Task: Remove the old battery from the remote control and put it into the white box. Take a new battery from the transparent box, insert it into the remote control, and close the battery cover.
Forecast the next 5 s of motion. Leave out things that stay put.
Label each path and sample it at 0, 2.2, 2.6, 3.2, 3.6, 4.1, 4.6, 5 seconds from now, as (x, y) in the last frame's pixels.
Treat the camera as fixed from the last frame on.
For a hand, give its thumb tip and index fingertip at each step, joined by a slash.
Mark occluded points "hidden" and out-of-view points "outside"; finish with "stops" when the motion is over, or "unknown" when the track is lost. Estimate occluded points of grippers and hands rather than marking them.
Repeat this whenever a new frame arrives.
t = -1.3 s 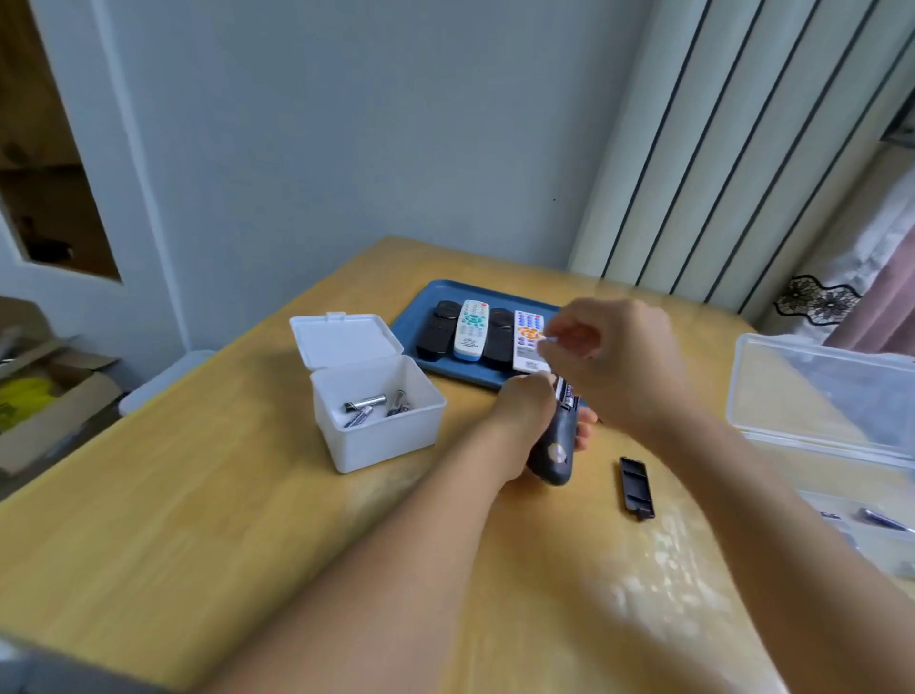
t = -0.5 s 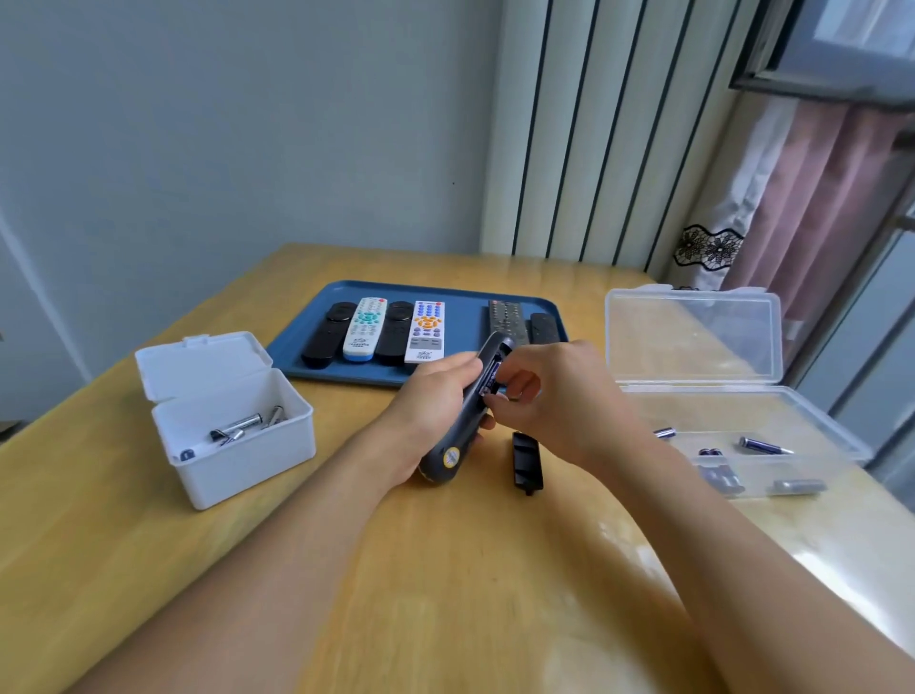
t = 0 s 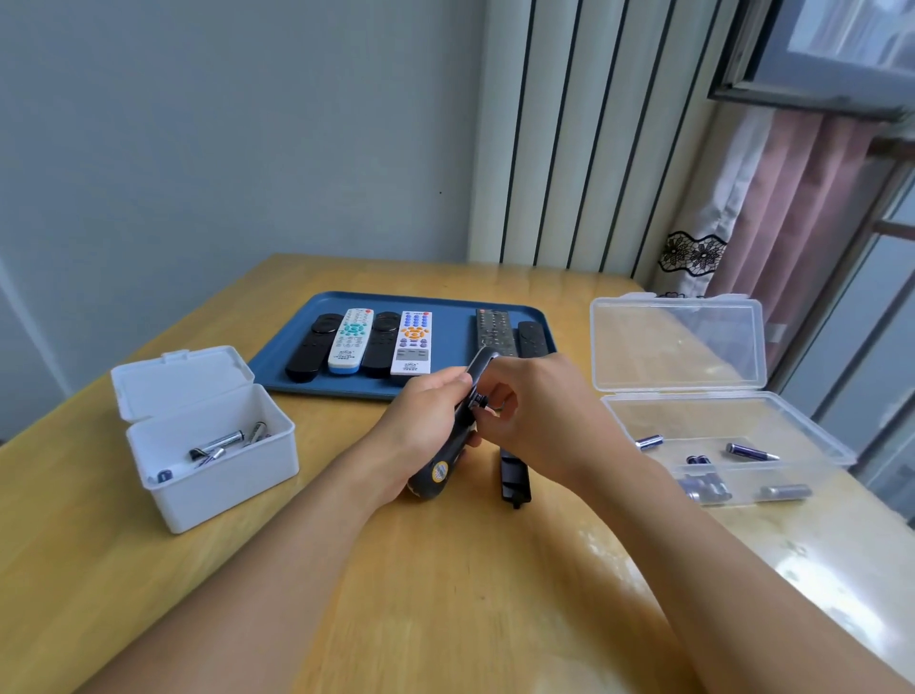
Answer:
rounded black remote with grey face: (456, 425) (459, 425) (504, 434) (508, 435) (508, 436) (507, 436) (506, 434) (515, 424)
red and silver battery: hidden hidden hidden hidden hidden hidden (638, 394) (578, 368)
red and silver battery: hidden hidden hidden hidden hidden hidden (658, 402) (601, 385)
left hand: (466, 375)/(495, 401) (447, 380)/(481, 392) (505, 385)/(532, 405) (511, 384)/(541, 405) (511, 385)/(541, 404) (511, 386)/(539, 405) (508, 385)/(539, 403) (509, 356)/(559, 385)
right hand: (479, 408)/(477, 399) (470, 341)/(470, 345) (687, 438)/(674, 428) (632, 452)/(599, 443) (634, 451)/(606, 445) (640, 452)/(619, 437) (647, 389)/(645, 378) (592, 357)/(603, 350)

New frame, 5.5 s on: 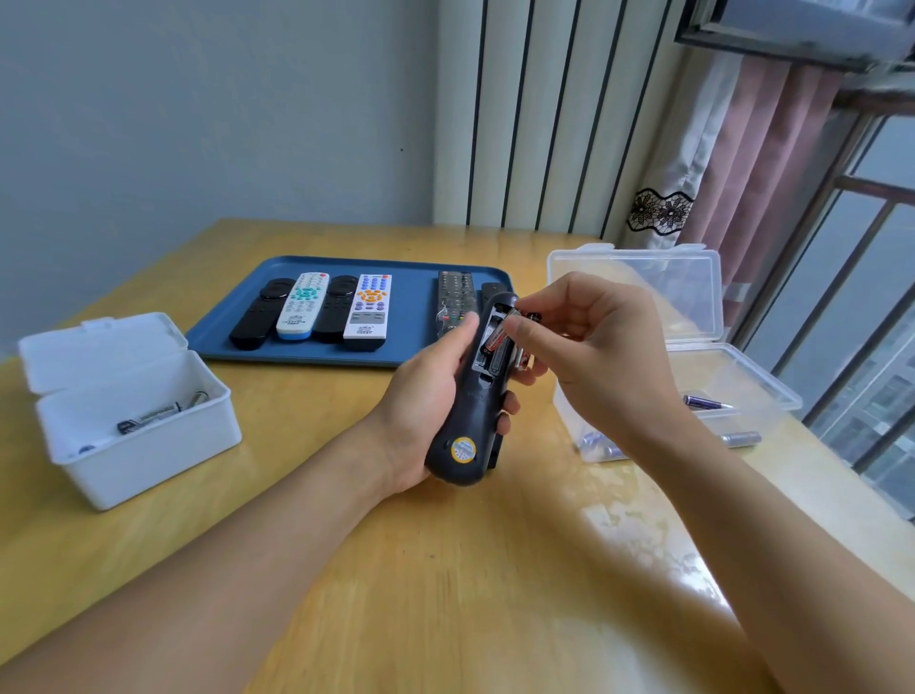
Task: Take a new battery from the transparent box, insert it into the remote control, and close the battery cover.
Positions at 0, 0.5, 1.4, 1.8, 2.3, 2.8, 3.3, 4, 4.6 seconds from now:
rounded black remote with grey face: (476, 393) (478, 402) (467, 396) (464, 390) (465, 387) (486, 380) (488, 379) (439, 379) (444, 390)
narrow black battery cover: (496, 449) (496, 449) (496, 449) (496, 449) (496, 449) (496, 449) (496, 449) (496, 449) (491, 430)
red and silver battery: (497, 336) (487, 336) (478, 349) (474, 355) (460, 335) (489, 340) (496, 337) (434, 333) (443, 341)
red and silver battery: (526, 353) (520, 373) (521, 365) (516, 355) (507, 360) (513, 369) (508, 365) (444, 333) (453, 342)
left hand: (484, 315)/(532, 350) (501, 338)/(520, 343) (480, 330)/(494, 350) (477, 313)/(485, 347) (458, 293)/(490, 341) (532, 390)/(504, 323) (531, 386)/(517, 325) (462, 347)/(464, 337) (463, 361)/(472, 349)
right hand: (512, 322)/(523, 322) (508, 335)/(489, 322) (513, 346)/(482, 310) (493, 339)/(511, 305) (484, 351)/(523, 304) (486, 343)/(527, 306) (488, 343)/(523, 346) (484, 349)/(503, 360) (471, 449)/(492, 425)

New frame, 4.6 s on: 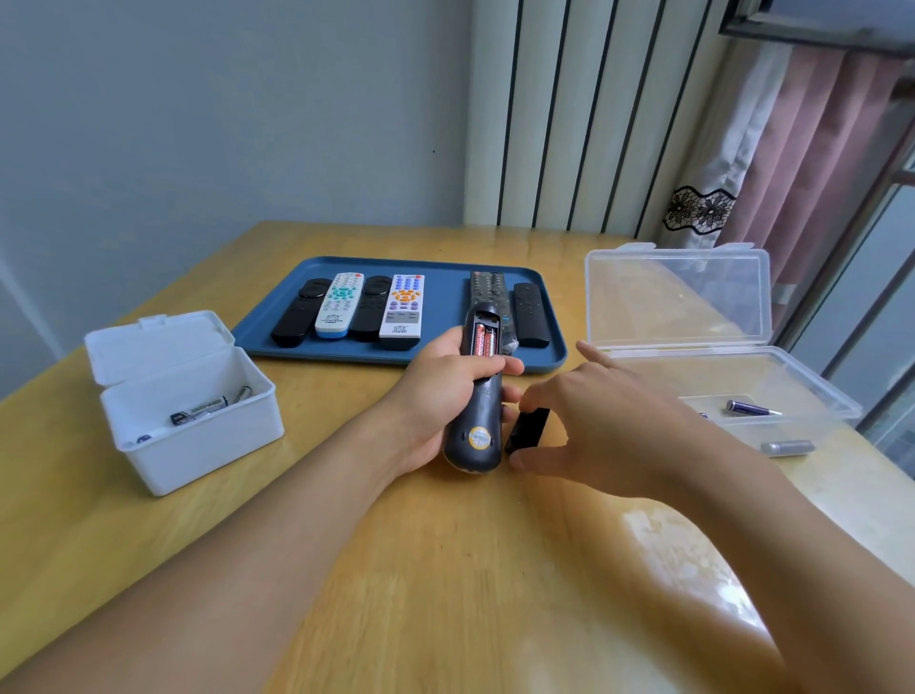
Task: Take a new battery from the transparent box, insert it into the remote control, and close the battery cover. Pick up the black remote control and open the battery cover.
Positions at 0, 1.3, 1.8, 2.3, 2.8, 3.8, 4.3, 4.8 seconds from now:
rounded black remote with grey face: (479, 389) (507, 396) (501, 387) (498, 382) (489, 379) (455, 297) (438, 299) (442, 300)
narrow black battery cover: (526, 431) (582, 286) (521, 325) (506, 322) (495, 322) hidden hidden hidden
red and silver battery: (479, 341) (518, 341) hidden hidden hidden hidden hidden hidden
red and silver battery: (489, 342) (529, 345) hidden hidden hidden hidden hidden hidden
left hand: (499, 361)/(508, 349) (529, 353)/(549, 344) (523, 332)/(536, 327) (499, 314)/(531, 322) (495, 315)/(520, 327) (447, 332)/(424, 306) (426, 326)/(401, 306) (380, 340)/(349, 302)
right hand: (507, 449)/(528, 426) (584, 280)/(593, 293) (545, 328)/(550, 338) (527, 345)/(507, 316) (501, 351)/(490, 321) (453, 307)/(455, 300) (440, 326)/(441, 333) (379, 316)/(404, 304)

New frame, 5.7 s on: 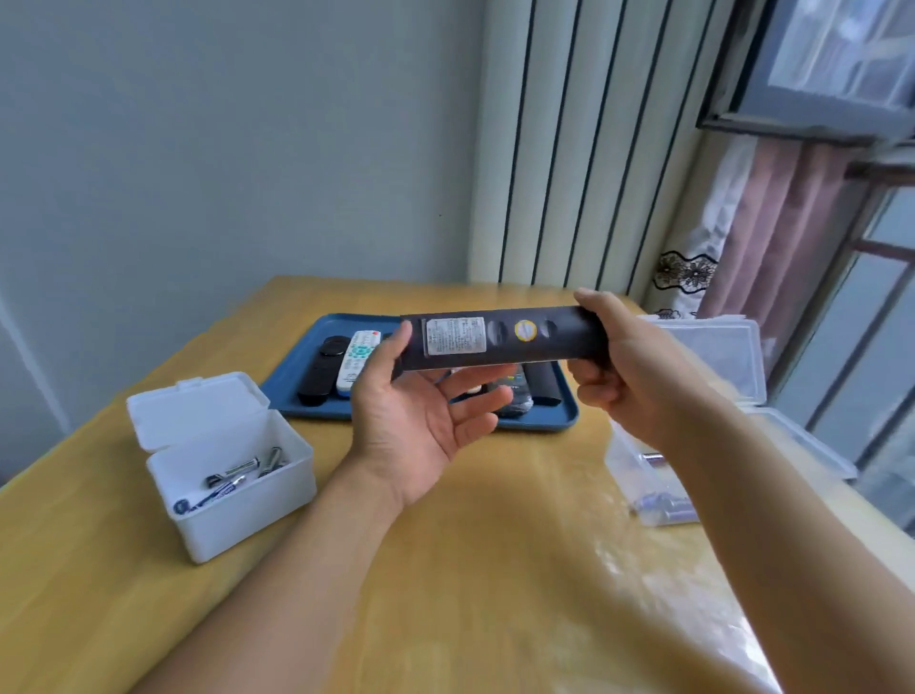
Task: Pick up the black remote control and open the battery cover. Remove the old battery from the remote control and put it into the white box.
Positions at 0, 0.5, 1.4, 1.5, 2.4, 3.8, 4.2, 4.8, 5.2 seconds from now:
long black remote with white face: (503, 338) (506, 442) (493, 449) (496, 449) (477, 439) (474, 447) (461, 442) (444, 435) (469, 439)
wide black battery cover: (575, 332) (528, 368) (523, 371) (530, 371) (531, 477) stops
dark blue battery: hidden hidden hidden hidden (511, 372) (515, 381) (265, 420) hidden hidden
dark blue battery: hidden hidden hidden hidden (503, 368) (506, 382) (477, 379) (439, 374) (508, 382)
left hand: (422, 321)/(494, 343) (517, 396)/(545, 412) (507, 398)/(530, 410) (514, 403)/(531, 416) (487, 375)/(510, 397) (506, 396)/(505, 403) unknown
right hand: (573, 296)/(587, 324) (511, 382)/(525, 354) (509, 386)/(531, 347) (512, 386)/(532, 350) (526, 365)/(521, 358) (529, 358)/(532, 358) (281, 397)/(284, 397) (446, 359)/(437, 346) (509, 391)/(510, 387)

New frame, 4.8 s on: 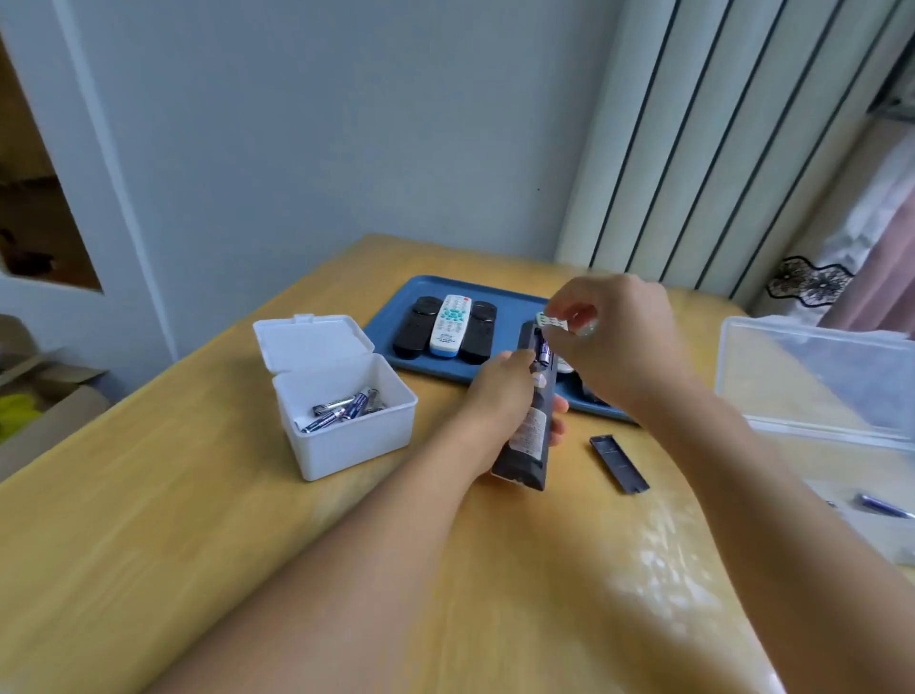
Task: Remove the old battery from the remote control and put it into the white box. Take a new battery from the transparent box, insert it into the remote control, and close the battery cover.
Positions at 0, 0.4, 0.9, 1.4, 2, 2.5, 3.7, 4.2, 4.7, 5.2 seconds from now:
long black remote with white face: (532, 408) (568, 416) (570, 419) (566, 410) (551, 416) (543, 426) (609, 444) (611, 445) (611, 445) (629, 439)
dark blue battery: (540, 345) (617, 363) (617, 371) (603, 369) (576, 346) hidden hidden hidden hidden hidden
blue and silver battery: hidden hidden hidden hidden hidden hidden hidden hidden (766, 478) (710, 388)
blue and silver battery: hidden hidden hidden hidden hidden hidden hidden hidden (775, 469) (727, 387)
left hand: (528, 357)/(547, 378) (598, 362)/(611, 383) (604, 368)/(611, 390) (589, 357)/(601, 378) (555, 365)/(571, 389) (547, 394)/(561, 405) (651, 402)/(655, 410) (652, 394)/(655, 414) (654, 398)/(658, 412) (672, 407)/(680, 396)
right hand: (555, 329)/(548, 315) (618, 372)/(620, 368) (608, 379)/(624, 385) (613, 378)/(614, 393) (595, 355)/(578, 345) (465, 323)/(454, 326) (773, 491)/(768, 485) (766, 499)/(741, 494) (770, 481)/(794, 501) (726, 393)/(696, 374)

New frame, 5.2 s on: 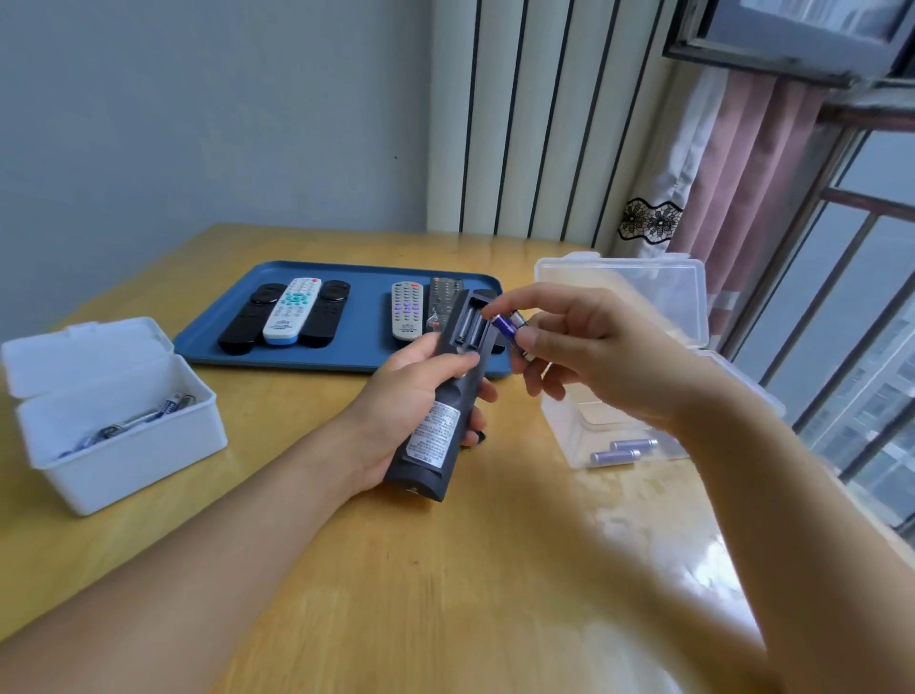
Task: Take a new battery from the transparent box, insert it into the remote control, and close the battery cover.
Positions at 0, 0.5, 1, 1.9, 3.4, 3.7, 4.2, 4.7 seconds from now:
long black remote with white face: (448, 395) (465, 410) (466, 415) (465, 417) (460, 421) (452, 408) (451, 399) (447, 395)
blue and silver battery: (508, 331) (516, 315) (486, 336) (485, 339) (493, 340) (473, 321) (449, 312) (438, 314)
blue and silver battery: (522, 326) (536, 303) (532, 316) (532, 317) hidden (531, 330) (491, 321) (459, 338)
left hand: (480, 356)/(491, 343) (492, 361)/(506, 362) (489, 346)/(500, 370) (498, 348)/(493, 373) (495, 347)/(502, 365) (474, 334)/(486, 355) (454, 327)/(473, 349) (452, 330)/(461, 337)
right hand: (523, 333)/(492, 319) (509, 300)/(535, 300) (487, 307)/(504, 321) (493, 303)/(500, 307) (502, 317)/(500, 331) (527, 288)/(500, 311) (470, 326)/(485, 316) (471, 353)/(448, 332)

